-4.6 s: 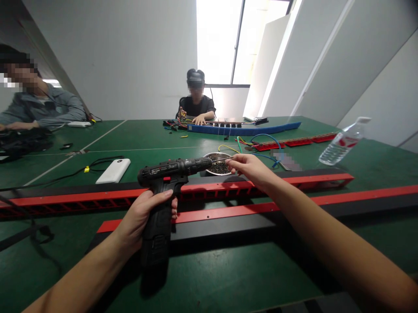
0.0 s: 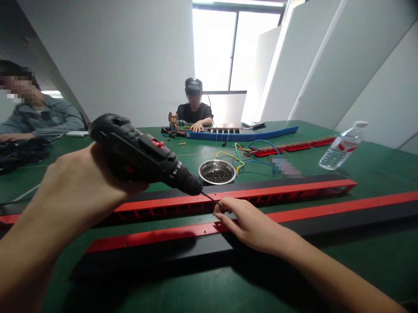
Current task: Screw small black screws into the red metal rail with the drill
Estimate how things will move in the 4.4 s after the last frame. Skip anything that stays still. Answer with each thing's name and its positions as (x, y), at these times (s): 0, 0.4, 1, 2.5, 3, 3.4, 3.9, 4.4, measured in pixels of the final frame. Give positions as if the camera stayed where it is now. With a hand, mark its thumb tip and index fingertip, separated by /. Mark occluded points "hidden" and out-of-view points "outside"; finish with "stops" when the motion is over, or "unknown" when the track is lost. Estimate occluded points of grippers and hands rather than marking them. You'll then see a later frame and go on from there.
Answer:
black cordless drill: (136, 157) (135, 192) (162, 207) (158, 210) (158, 209) (158, 209) (160, 212) (163, 215)
long red and black metal rail: (273, 228) (273, 228) (258, 232) (216, 239) stops
small black screw: hidden hidden hidden hidden hidden (222, 173) (239, 175) (237, 176)
left hand: (150, 186)/(133, 163) (149, 196)/(147, 201) (174, 205)/(173, 204) (167, 212)/(170, 210) (168, 212)/(171, 210) (168, 214)/(170, 210) (172, 219)/(172, 212) (177, 221)/(174, 213)
right hand: (219, 217)/(218, 216) (287, 206)/(284, 208) (285, 212)/(284, 213) unknown

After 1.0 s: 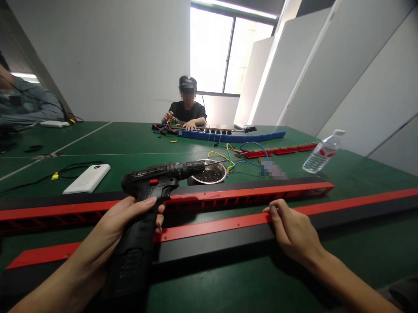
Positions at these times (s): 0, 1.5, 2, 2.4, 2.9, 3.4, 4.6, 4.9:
black cordless drill: (146, 205) (142, 209) (142, 208) (142, 208) (144, 210) (147, 214) stops
long red and black metal rail: (245, 231) (203, 239) stops
small black screw: hidden hidden hidden (213, 172) (229, 174) stops
left hand: (160, 203)/(159, 203) (152, 211)/(156, 209) (153, 211)/(156, 209) (153, 213)/(156, 209) (157, 218)/(158, 211) (163, 221)/(160, 213) (160, 221)/(162, 216) (158, 220)/(161, 215)

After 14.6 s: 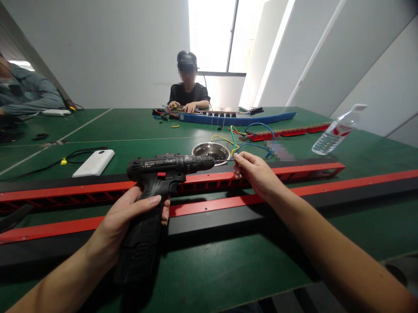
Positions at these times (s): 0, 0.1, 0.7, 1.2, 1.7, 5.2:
right hand: (233, 155)/(239, 167) (233, 154)/(239, 167) (232, 154)/(239, 167) (232, 155)/(239, 166) (235, 155)/(239, 164) (210, 265)/(209, 274)

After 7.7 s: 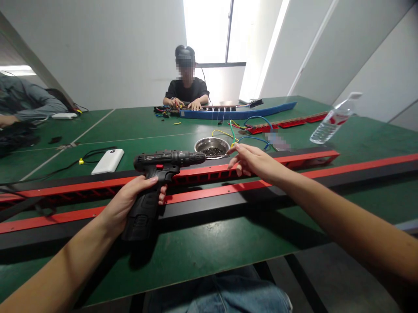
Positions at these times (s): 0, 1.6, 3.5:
black cordless drill: (155, 181) (146, 181) hidden
right hand: (233, 145)/(230, 154) (212, 155)/(208, 152) (227, 152)/(228, 162)

